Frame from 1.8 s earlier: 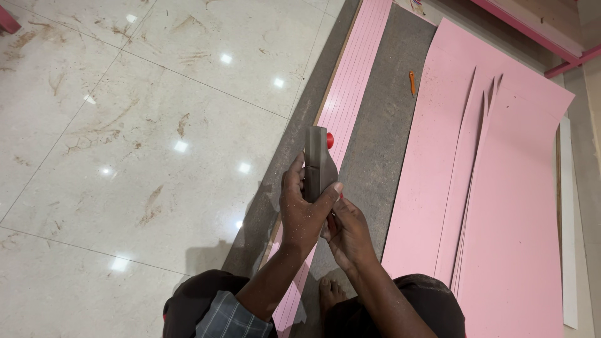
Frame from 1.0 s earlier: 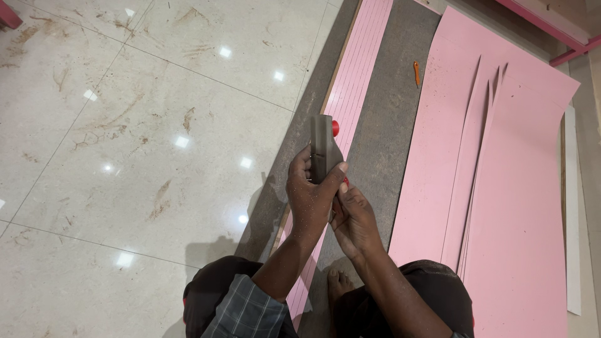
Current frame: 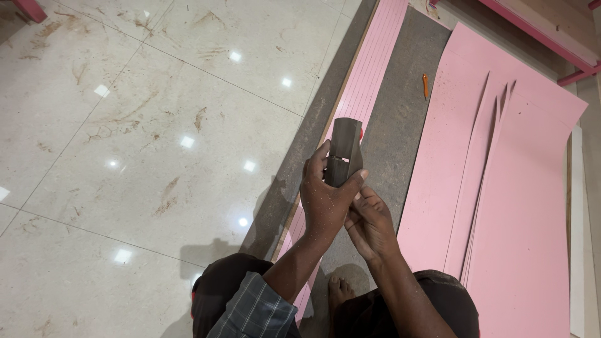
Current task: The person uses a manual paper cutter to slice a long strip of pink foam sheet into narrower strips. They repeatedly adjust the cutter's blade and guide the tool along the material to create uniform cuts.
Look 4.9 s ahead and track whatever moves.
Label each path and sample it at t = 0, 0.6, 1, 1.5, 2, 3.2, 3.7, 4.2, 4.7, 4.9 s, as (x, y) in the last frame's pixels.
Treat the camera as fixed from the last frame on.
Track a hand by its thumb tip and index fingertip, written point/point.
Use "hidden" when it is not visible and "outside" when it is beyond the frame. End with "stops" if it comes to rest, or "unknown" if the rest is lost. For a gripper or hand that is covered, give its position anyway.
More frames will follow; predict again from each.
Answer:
metal hand plane with red knob: (344, 166) (350, 162) (354, 162) (356, 159) (354, 159) (350, 159) (352, 158) (354, 158) stops
left hand: (364, 174)/(328, 145) (366, 177)/(335, 141) (365, 172)/(348, 150) (366, 175)/(346, 147) (363, 174)/(345, 146) (358, 174)/(339, 146) (360, 175)/(338, 144) (362, 174)/(342, 146) stops
right hand: (358, 192)/(347, 184) (365, 189)/(353, 186) (365, 187)/(358, 178) (369, 182)/(360, 172) (366, 179)/(356, 175) (364, 183)/(355, 175) (361, 188)/(352, 179) (364, 188)/(354, 176) stops

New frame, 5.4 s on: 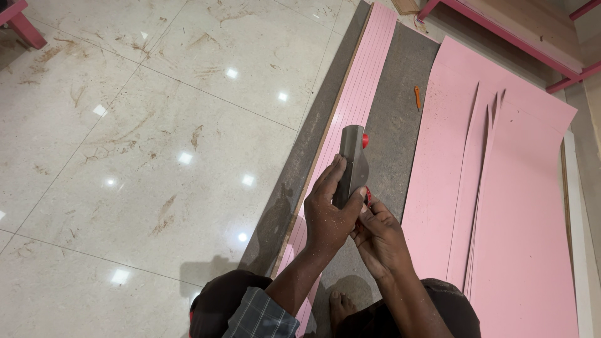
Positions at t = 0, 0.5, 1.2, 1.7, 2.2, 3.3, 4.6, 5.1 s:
left hand: (360, 190)/(340, 159) (359, 189)/(339, 157) (361, 190)/(341, 157) (361, 189)/(340, 156) (353, 189)/(333, 156) (348, 177)/(353, 162) (358, 173)/(358, 150) (363, 176)/(357, 151)
right hand: (363, 204)/(354, 192) (363, 204)/(355, 191) (367, 206)/(358, 195) (367, 206)/(360, 194) (364, 197)/(350, 191) (371, 201)/(377, 184) (372, 204)/(387, 183) (376, 204)/(388, 186)

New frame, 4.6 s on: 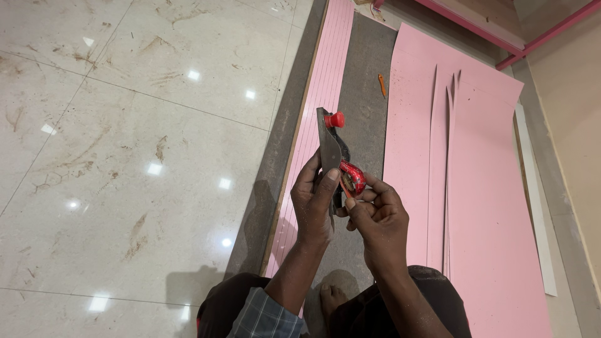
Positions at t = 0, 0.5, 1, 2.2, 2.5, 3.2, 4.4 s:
metal hand plane with red knob: (333, 161) (336, 163) (343, 159) (347, 158) (342, 158) (338, 163) (345, 165)
left hand: (334, 172)/(331, 148) (339, 174)/(330, 149) (351, 175)/(323, 145) (354, 173)/(329, 146) (347, 173)/(327, 146) (340, 177)/(330, 150) (345, 180)/(338, 154)
right hand: (351, 201)/(362, 178) (354, 201)/(364, 180) (366, 198)/(363, 183) (368, 198)/(361, 183) (363, 200)/(359, 184) stops

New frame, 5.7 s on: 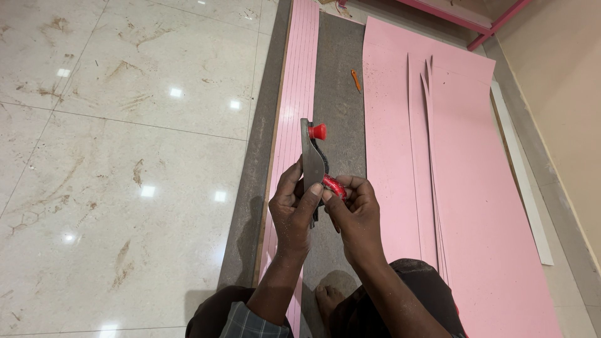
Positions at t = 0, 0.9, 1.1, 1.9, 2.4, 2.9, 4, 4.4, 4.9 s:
left hand: (317, 186)/(305, 158) (327, 190)/(290, 154) (331, 195)/(290, 155) (314, 187)/(287, 158) (310, 191)/(290, 158) (312, 192)/(294, 160) (312, 184)/(297, 159) (314, 182)/(299, 161) (310, 179)/(299, 160)
right hand: (328, 194)/(337, 180) (334, 194)/(323, 182) (334, 198)/(321, 190) (324, 196)/(314, 189) (320, 196)/(315, 186) (321, 199)/(323, 185) stops

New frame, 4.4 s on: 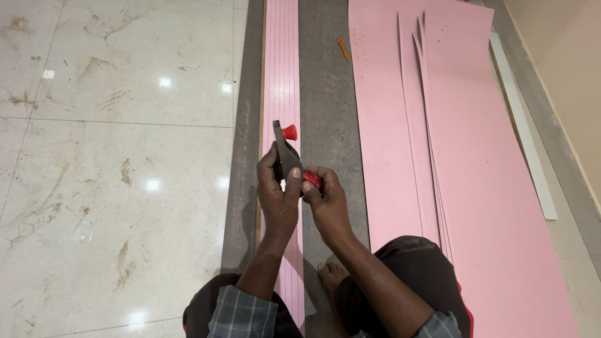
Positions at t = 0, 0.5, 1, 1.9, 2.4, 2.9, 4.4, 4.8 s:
metal hand plane with red knob: (291, 165) (290, 164) (298, 170) (309, 176) (317, 198) (308, 204) (305, 138) (306, 212)
left hand: (294, 169)/(277, 147) (291, 166)/(279, 146) (299, 164)/(289, 149) (314, 172)/(300, 159) (308, 190)/(302, 182) (296, 174)/(296, 158) (293, 173)/(289, 157) (292, 152)/(288, 137)
right hand: (304, 183)/(305, 172) (304, 184)/(307, 171) (312, 186)/(314, 177) (315, 192)/(318, 182) (314, 210)/(321, 198) (304, 213)/(313, 199) (306, 132)/(306, 135) (307, 199)/(306, 206)

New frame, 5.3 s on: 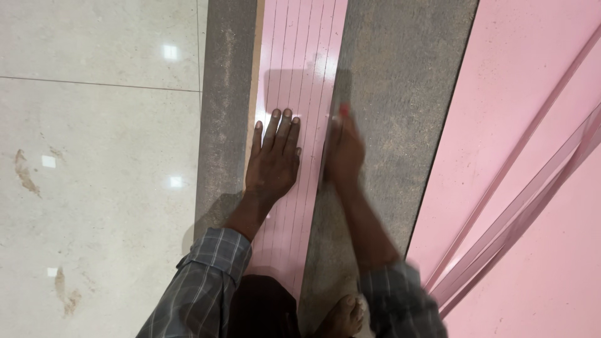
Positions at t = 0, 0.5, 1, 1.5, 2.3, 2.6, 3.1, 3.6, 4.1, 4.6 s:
metal hand plane with red knob: (334, 141) (343, 85) (343, 83) (336, 120) (339, 95) (339, 92) (339, 93) (329, 165) (327, 159) (351, 51)
right hand: (336, 125)/(340, 110) (347, 70)/(344, 71) (349, 63)/(345, 75) (339, 104)/(342, 99) (350, 69)/(344, 88) (348, 63)/(338, 81) (337, 84)/(351, 65) (322, 165)/(339, 142) (322, 159)/(336, 138) (341, 49)/(362, 24)

